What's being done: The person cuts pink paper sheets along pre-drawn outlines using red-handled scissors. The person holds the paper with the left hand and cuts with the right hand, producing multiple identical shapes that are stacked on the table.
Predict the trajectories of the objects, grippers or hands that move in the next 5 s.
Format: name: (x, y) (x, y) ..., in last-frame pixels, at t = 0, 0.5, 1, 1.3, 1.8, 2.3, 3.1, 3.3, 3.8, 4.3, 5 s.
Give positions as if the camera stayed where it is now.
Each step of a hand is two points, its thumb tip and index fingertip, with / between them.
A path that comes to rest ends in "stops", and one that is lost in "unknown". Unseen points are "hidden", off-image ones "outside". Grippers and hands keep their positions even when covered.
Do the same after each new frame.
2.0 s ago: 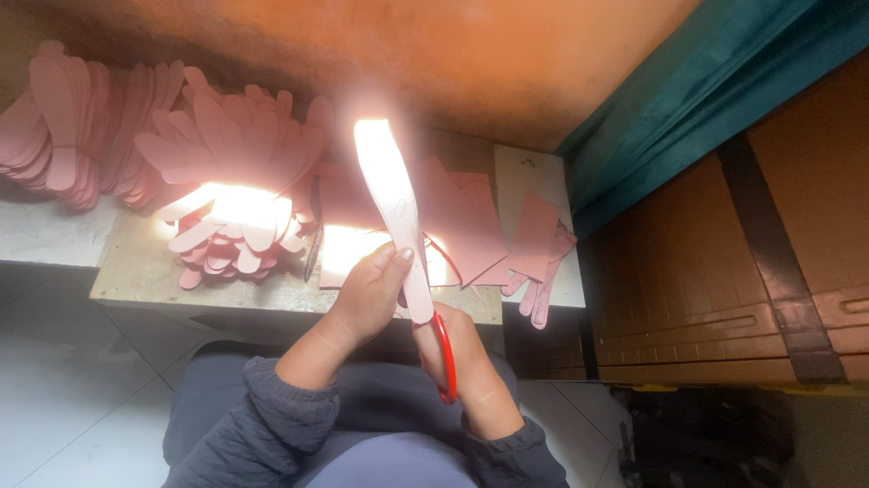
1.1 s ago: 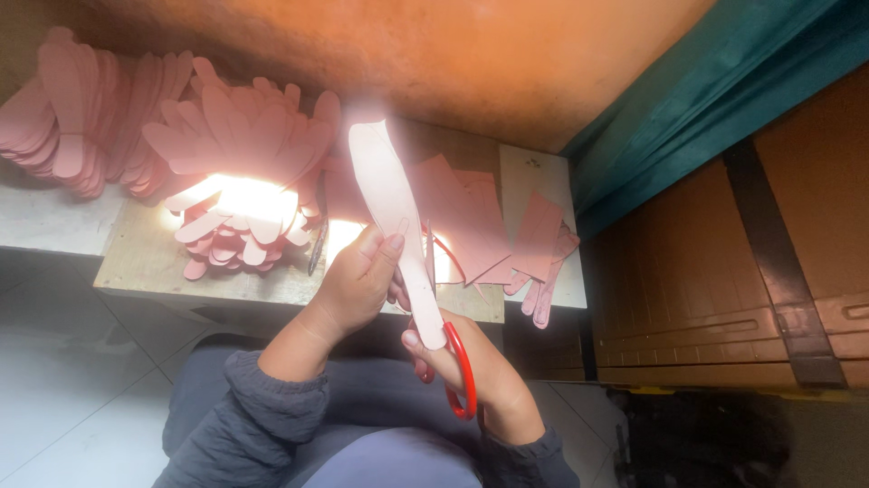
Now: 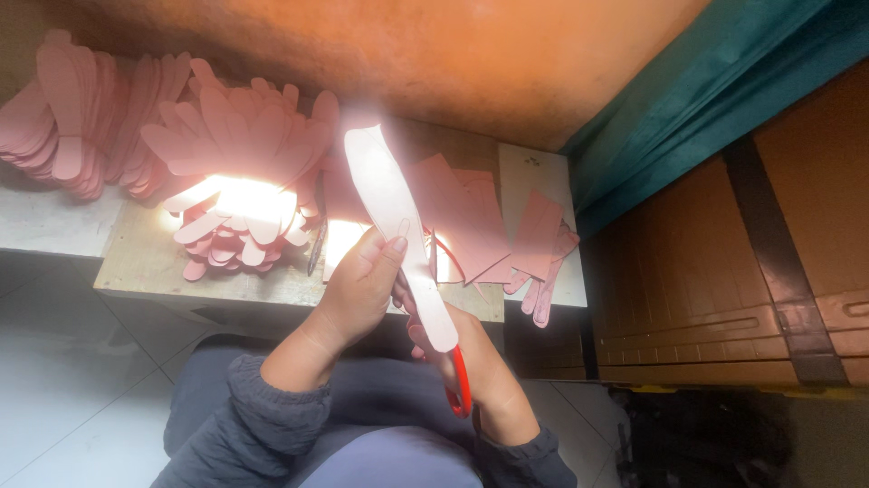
red-handled scissors: (449, 347) (451, 347) (445, 350) (453, 354) (446, 356) (459, 363) (454, 353) (460, 354) (456, 353) (452, 333) (438, 320)
pink insole-shaped paper cutout: (401, 233) (398, 228) (399, 229) (406, 233) (401, 229) (418, 244) (418, 261) (425, 268) (418, 262) (429, 278) (406, 289)
left hand: (400, 243)/(418, 243) (399, 242)/(412, 238) (400, 243)/(415, 245) (406, 248)/(422, 246) (402, 244)/(418, 245) (419, 251)/(435, 260) (396, 238)/(412, 231) (406, 245)/(420, 242) (399, 240)/(412, 236) (412, 252)/(427, 246) (400, 258)/(420, 243)
right hand: (415, 328)/(403, 301) (417, 326)/(411, 329) (414, 327)/(412, 328) (420, 324)/(415, 326) (424, 322)/(414, 313) (425, 314)/(420, 318) (422, 325)/(427, 334) (432, 328)/(433, 336) (428, 324)/(429, 334) (433, 322)/(420, 316) (421, 327)/(415, 327)

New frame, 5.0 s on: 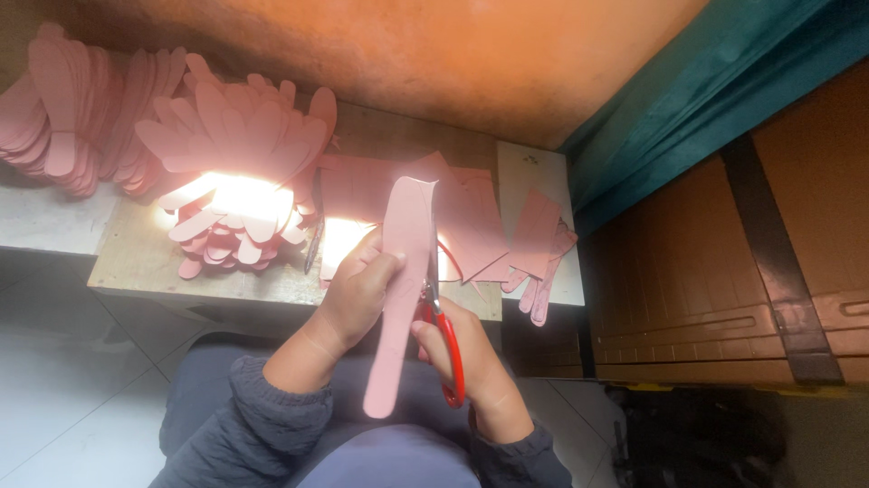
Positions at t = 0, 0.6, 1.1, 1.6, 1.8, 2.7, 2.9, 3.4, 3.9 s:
red-handled scissors: (436, 319) (440, 318) (434, 312) (435, 302) (434, 300) (441, 292) (437, 291) (439, 309) (440, 316)
pink insole-shaped paper cutout: (403, 287) (408, 304) (407, 299) (408, 292) (409, 293) (413, 294) (412, 297) (411, 316) (409, 328)
left hand: (398, 256)/(418, 241) (412, 252)/(429, 247) (407, 246)/(421, 239) (405, 237)/(417, 238) (403, 235)/(414, 233) (412, 236)/(426, 227) (408, 240)/(420, 239) (415, 267)/(430, 257) (412, 278)/(428, 270)
right hand: (418, 325)/(413, 325) (417, 327)/(410, 319) (419, 326)/(413, 329) (414, 307)/(406, 316) (415, 299)/(411, 313) (424, 291)/(418, 303) (425, 299)/(424, 316) (416, 304)/(411, 308) (420, 311)/(412, 323)

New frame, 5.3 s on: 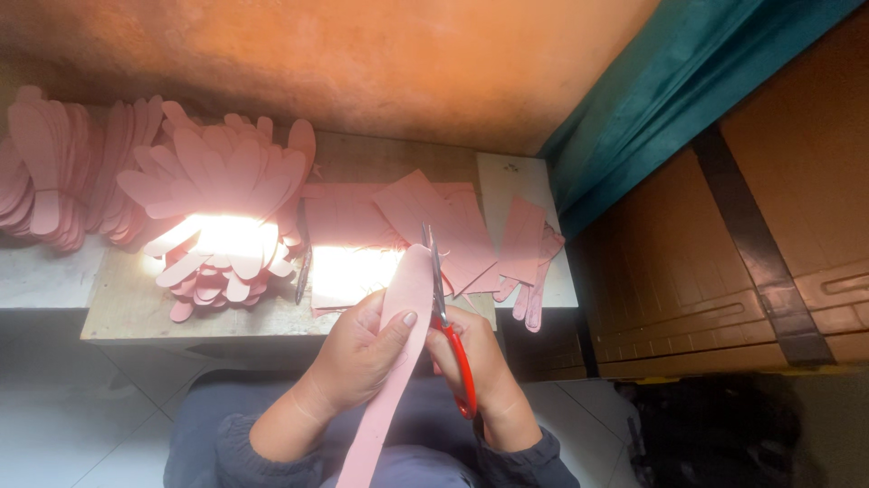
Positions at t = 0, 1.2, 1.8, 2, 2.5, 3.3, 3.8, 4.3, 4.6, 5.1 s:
red-handled scissors: (445, 328) (476, 301) (536, 298) (495, 301) (419, 342) (417, 355) (418, 356) (415, 351) (426, 351) (428, 348)
pink insole-shaped paper cutout: (398, 358) (360, 370) (417, 293) (382, 274) (386, 238) (363, 236) (360, 237) (353, 235) (380, 251) (379, 249)
left hand: (412, 317)/(427, 308) (387, 331)/(409, 308) (338, 274)/(343, 274) (355, 265)/(365, 270) (372, 274)/(383, 269) (364, 273)/(361, 268) (364, 279)/(363, 278) (358, 279)/(359, 269) (381, 291)/(386, 286) (381, 289)/(386, 283)
right hand: (429, 332)/(423, 338) (455, 299)/(441, 318) (501, 300)/(498, 305) (453, 306)/(453, 311) (394, 363)/(397, 353) (393, 368)/(388, 362) (397, 362)/(400, 371) (400, 358)/(403, 371) (401, 354)/(398, 354) (410, 349)/(413, 367)

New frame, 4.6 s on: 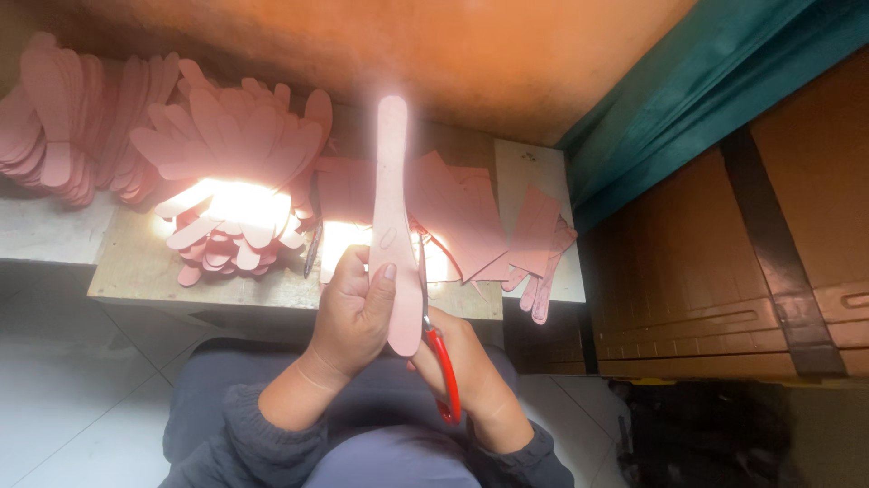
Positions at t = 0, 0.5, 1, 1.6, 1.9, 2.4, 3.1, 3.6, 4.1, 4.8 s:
red-handled scissors: (430, 335) (432, 332) (425, 343) (425, 344) (426, 344) (431, 341) (440, 347) (445, 352) (453, 381) (442, 400)
pink insole-shaped paper cutout: (392, 230) (392, 228) (366, 252) (366, 256) (370, 256) (390, 272) (405, 281) (400, 277) (394, 298) (393, 292)
left hand: (391, 270)/(395, 266) (390, 268)/(396, 263) (354, 245)/(362, 241) (362, 252)/(367, 249) (366, 251)/(374, 251) (384, 262)/(389, 262) (399, 265)/(407, 269) (393, 263)/(401, 268) (377, 255)/(390, 262) (377, 251)/(386, 260)
right hand: (405, 335)/(402, 335) (414, 332)/(415, 349) (414, 354)/(402, 355) (413, 344)/(408, 356) (408, 344)/(396, 345) (406, 345)/(401, 350) (409, 334)/(396, 332) (410, 331)/(407, 346) (408, 342)/(399, 356) (397, 333)/(395, 341)

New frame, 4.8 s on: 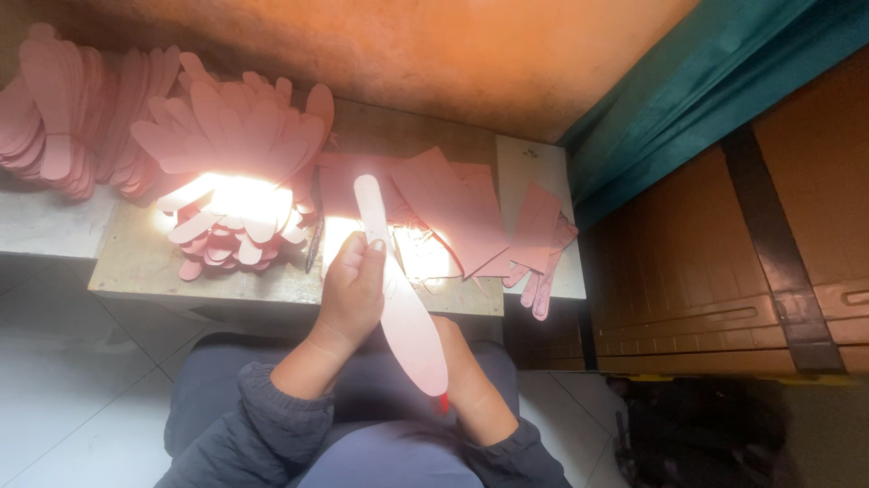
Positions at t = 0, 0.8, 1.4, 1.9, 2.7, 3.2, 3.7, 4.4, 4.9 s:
red-handled scissors: (443, 396) (463, 317) (476, 269) (474, 274) (466, 275) (472, 278) (515, 259) (505, 282) (445, 309)
pink insole-shaped paper cutout: (395, 287) (412, 296) (347, 253) (173, 180) stops
pink paper sheet with drawn outlines: (449, 209) (449, 209) (449, 209) (449, 209) (457, 197) (422, 127) (441, 158) (410, 138) (353, 109)
left hand: (379, 246)/(387, 256) (398, 253)/(404, 266) (340, 236)/(330, 223) (259, 127)/(273, 145) (443, 223)/(437, 237) (387, 180)/(379, 175) (400, 216)/(405, 192) (378, 220)/(386, 185) (365, 211)/(360, 171)
right hand: (398, 329)/(395, 337) (404, 318)/(395, 314) (453, 266)/(453, 272) (448, 260)/(438, 272) (442, 255)/(444, 259) (451, 260)/(445, 259) (468, 256)/(478, 253) (452, 286)/(453, 290) (410, 320)/(410, 311)

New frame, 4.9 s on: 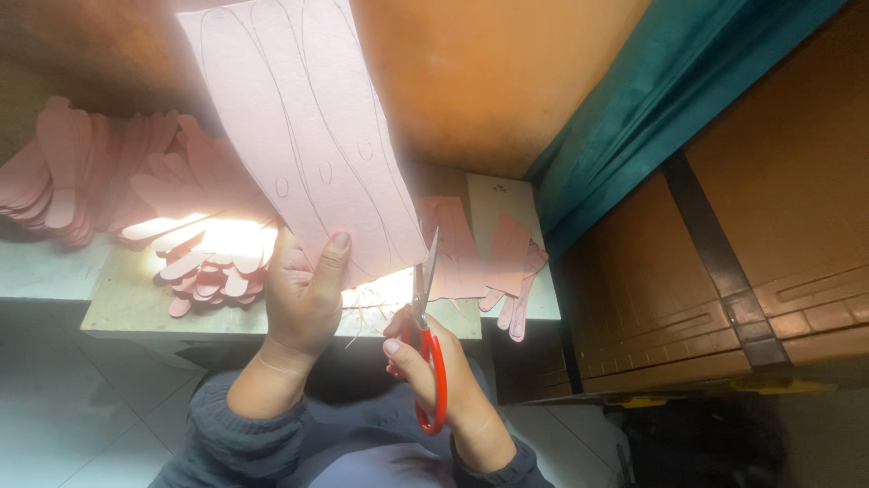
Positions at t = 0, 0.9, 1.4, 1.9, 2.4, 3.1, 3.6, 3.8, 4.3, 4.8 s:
red-handled scissors: (424, 332) (437, 313) (441, 318) (447, 318) (453, 324) (429, 336) (423, 342) stops
pink paper sheet with drawn outlines: (312, 142) (281, 196) (291, 221) (295, 212) (300, 202) (326, 187) (324, 181) (325, 179) (348, 193) (344, 197)
left hand: (341, 239)/(337, 206) (383, 293)/(382, 282) (390, 305)/(394, 284) (377, 301)/(377, 276) (373, 298)/(376, 275) (346, 256)/(337, 226) (337, 252)/(331, 221) (337, 251)/(326, 215) (350, 269)/(349, 243) (351, 272)/(351, 250)
right hand: (390, 344)/(391, 337) (414, 323)/(398, 329) (421, 332)/(416, 351) (427, 331)/(421, 330) (434, 336)/(433, 340) (416, 354)/(413, 352) (411, 358)/(414, 361) (412, 360)/(415, 364) (409, 361)/(407, 358) (405, 358)/(405, 363)

